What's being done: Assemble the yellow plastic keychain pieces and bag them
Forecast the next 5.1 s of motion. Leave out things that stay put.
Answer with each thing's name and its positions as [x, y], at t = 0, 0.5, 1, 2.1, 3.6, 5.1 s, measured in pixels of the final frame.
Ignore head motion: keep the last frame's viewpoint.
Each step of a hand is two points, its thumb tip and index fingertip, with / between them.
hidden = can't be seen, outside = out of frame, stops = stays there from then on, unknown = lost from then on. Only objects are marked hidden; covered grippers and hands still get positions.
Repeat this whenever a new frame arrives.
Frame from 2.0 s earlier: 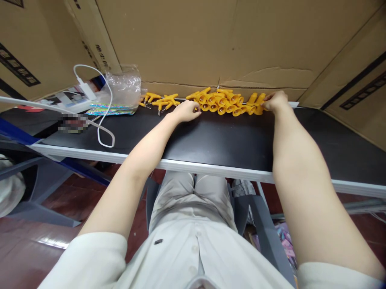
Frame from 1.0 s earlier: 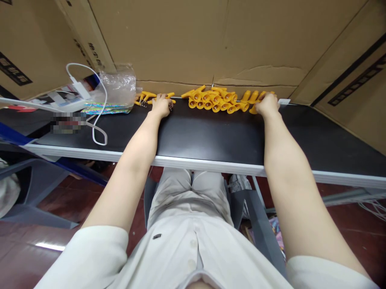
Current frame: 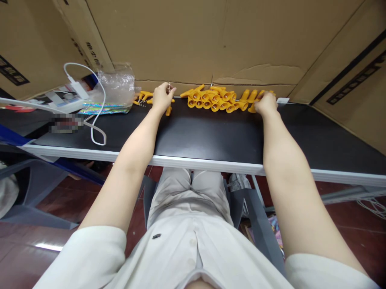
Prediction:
yellow T-handle corkscrew: [169, 92] [170, 97] [174, 93] [186, 104] [190, 99] [190, 101]
left hand: [175, 89]/[174, 89] [173, 99]/[172, 102] [176, 93]/[176, 94] [180, 105]/[185, 104] [187, 103]/[191, 97] [187, 109]/[189, 98]
right hand: [257, 104]/[256, 98] [255, 103]/[258, 98] [249, 109]/[255, 104] [209, 109]/[206, 104] [201, 107]/[202, 99] [204, 102]/[210, 100]

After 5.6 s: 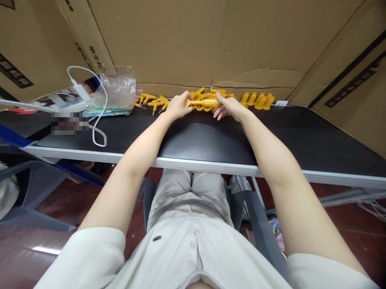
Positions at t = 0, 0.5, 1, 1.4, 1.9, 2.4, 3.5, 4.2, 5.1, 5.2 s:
right hand: [210, 89]/[209, 104] [208, 91]/[211, 104] [208, 92]/[210, 104] [207, 100]/[214, 103] [206, 92]/[211, 103] [201, 109]/[205, 98] [201, 105]/[210, 102] stops

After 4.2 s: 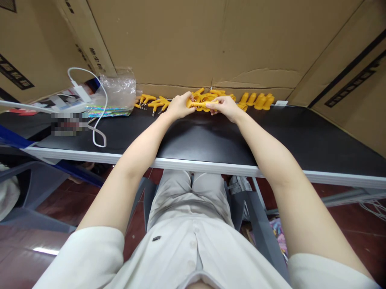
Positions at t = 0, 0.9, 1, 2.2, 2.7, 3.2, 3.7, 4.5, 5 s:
right hand: [198, 106]/[210, 106] [198, 104]/[209, 104] [198, 103]/[209, 105] [202, 110]/[210, 105] [199, 104]/[210, 107] [206, 91]/[212, 102] [199, 105]/[207, 105] [207, 93]/[209, 104] [204, 100]/[209, 103]

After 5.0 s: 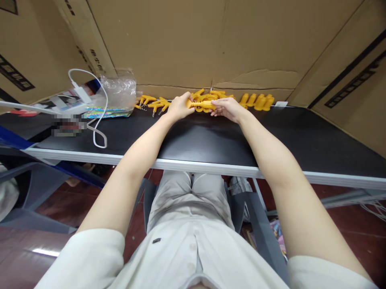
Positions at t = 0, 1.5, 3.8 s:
yellow T-handle corkscrew: [191, 104] [210, 90] [209, 91]
yellow plastic sleeve: [208, 104] [221, 93] [220, 94]
left hand: [191, 110]/[192, 103] [192, 108]/[194, 110] [168, 105]/[166, 97]
right hand: [204, 100]/[209, 104] [216, 96]/[217, 89] unknown

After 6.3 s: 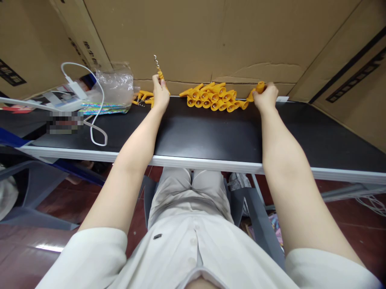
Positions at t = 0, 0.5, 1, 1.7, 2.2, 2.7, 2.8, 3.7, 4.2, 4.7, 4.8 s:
yellow T-handle corkscrew: [160, 76] [180, 93] [184, 101] stops
yellow plastic sleeve: [261, 88] [236, 78] [216, 99] [209, 102] [207, 101] stops
left hand: [162, 79]/[166, 76] [184, 98]/[182, 93] [181, 107]/[181, 100] [183, 107]/[184, 102] stops
right hand: [254, 94]/[261, 88] [232, 88]/[235, 78] [215, 106]/[214, 99] [206, 107]/[209, 102] [202, 108]/[202, 102] [201, 109]/[202, 100] [200, 109]/[203, 98] [198, 89]/[205, 109] [197, 103]/[206, 106] [204, 87]/[206, 111] [202, 92]/[207, 108]

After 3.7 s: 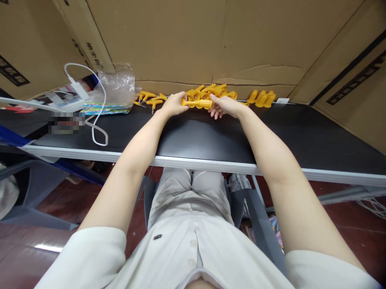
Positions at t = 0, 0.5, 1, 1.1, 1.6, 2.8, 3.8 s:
right hand: [199, 90]/[205, 111] [198, 105]/[207, 107] [205, 88]/[206, 112] [203, 93]/[207, 109] [204, 92]/[209, 108] [205, 88]/[208, 111] [203, 90]/[206, 108]

